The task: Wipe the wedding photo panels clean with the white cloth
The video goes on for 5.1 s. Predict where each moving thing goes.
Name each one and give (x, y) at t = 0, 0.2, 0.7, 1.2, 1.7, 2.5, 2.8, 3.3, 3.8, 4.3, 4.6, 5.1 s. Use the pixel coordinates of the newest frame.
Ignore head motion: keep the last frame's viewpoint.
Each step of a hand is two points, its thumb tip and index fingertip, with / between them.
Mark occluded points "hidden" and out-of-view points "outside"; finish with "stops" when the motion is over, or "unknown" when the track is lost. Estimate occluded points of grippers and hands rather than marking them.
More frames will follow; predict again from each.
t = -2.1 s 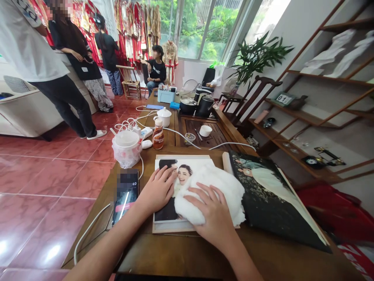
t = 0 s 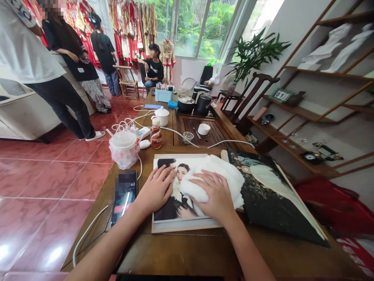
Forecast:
white cloth: (213, 182) (216, 185) (215, 184) (220, 195) (212, 180) (214, 182) (216, 188) (214, 185) (218, 196) (214, 181) (219, 195) (213, 182)
right hand: (192, 196)/(189, 183) (194, 199)/(191, 184) (193, 198)/(190, 184) (196, 211)/(193, 194) (190, 193)/(189, 180) (191, 195)/(189, 182) (192, 202)/(189, 188) (190, 197)/(188, 184) (193, 211)/(191, 195) (191, 191)/(190, 179) (193, 209)/(192, 193) (191, 192)/(189, 180)

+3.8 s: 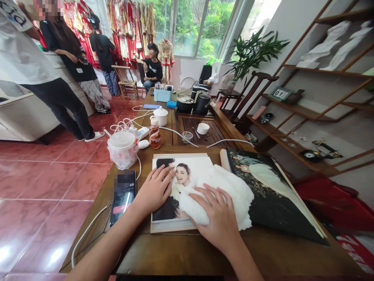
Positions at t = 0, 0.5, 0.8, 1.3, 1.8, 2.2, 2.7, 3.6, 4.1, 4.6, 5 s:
white cloth: (217, 197) (213, 182) (218, 195) (212, 182) (217, 194) (213, 182) (216, 193) (216, 193) (216, 193) (216, 193) (214, 189)
right hand: (191, 212)/(189, 195) (190, 192)/(188, 179) (192, 210)/(190, 194) (189, 193)/(188, 180) (192, 209)/(190, 194) (190, 192)/(188, 179) (191, 208)/(190, 192) (191, 206)/(189, 191) (191, 206)/(189, 192) (191, 206)/(189, 191) (191, 202)/(188, 188)

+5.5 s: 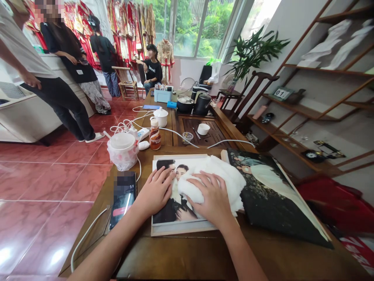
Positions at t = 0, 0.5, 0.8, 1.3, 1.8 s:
white cloth: (212, 183) (215, 192) (216, 193) (212, 185) (213, 188)
right hand: (189, 195)/(187, 182) (191, 207)/(189, 191) (190, 207)/(189, 192) (189, 199)/(186, 184) (189, 203)/(186, 187)

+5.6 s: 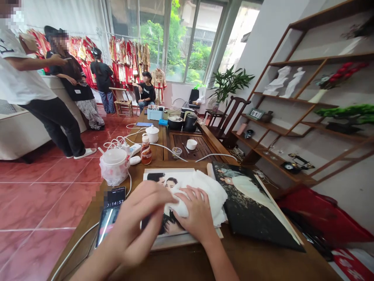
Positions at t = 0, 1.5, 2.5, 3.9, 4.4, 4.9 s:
white cloth: (199, 197) (190, 194) (190, 198) (193, 201) (192, 189) (193, 197)
right hand: (176, 211)/(175, 196) (173, 213)/(168, 196) (170, 215)/(168, 197) (172, 217)/(170, 200) (173, 200)/(171, 187) (173, 212)/(171, 196)

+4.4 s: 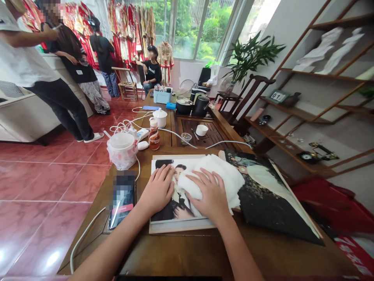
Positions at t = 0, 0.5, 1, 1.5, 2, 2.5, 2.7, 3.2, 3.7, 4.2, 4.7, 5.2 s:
white cloth: (212, 181) (213, 191) (215, 192) (211, 181) (215, 194) (217, 190) (217, 195) (212, 182) (213, 188) (214, 193) (207, 181) (214, 191)
right hand: (188, 192)/(186, 177) (189, 204)/(186, 187) (191, 206)/(188, 188) (189, 191)/(187, 176) (191, 209)/(188, 191) (192, 202)/(190, 186) (192, 209)/(190, 192) (189, 196)/(187, 181) (190, 202)/(187, 186) (190, 208)/(187, 190) (185, 194)/(183, 178) (190, 204)/(187, 187)

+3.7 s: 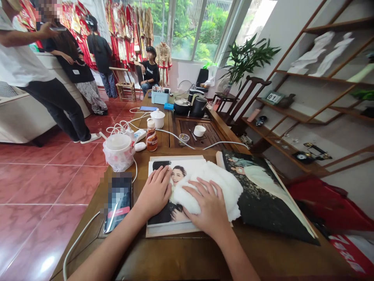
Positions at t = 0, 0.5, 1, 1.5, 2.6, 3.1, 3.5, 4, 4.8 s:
white cloth: (209, 190) (209, 195) (203, 183) (209, 193) (206, 185) (209, 190) (209, 192) (206, 182) (207, 184)
right hand: (185, 205)/(182, 188) (185, 211)/(182, 193) (181, 197)/(178, 181) (185, 207)/(183, 190) (184, 198)/(182, 183) (185, 204)/(182, 188) (185, 206)/(182, 189) (184, 193)/(183, 180) (185, 196)/(183, 181)

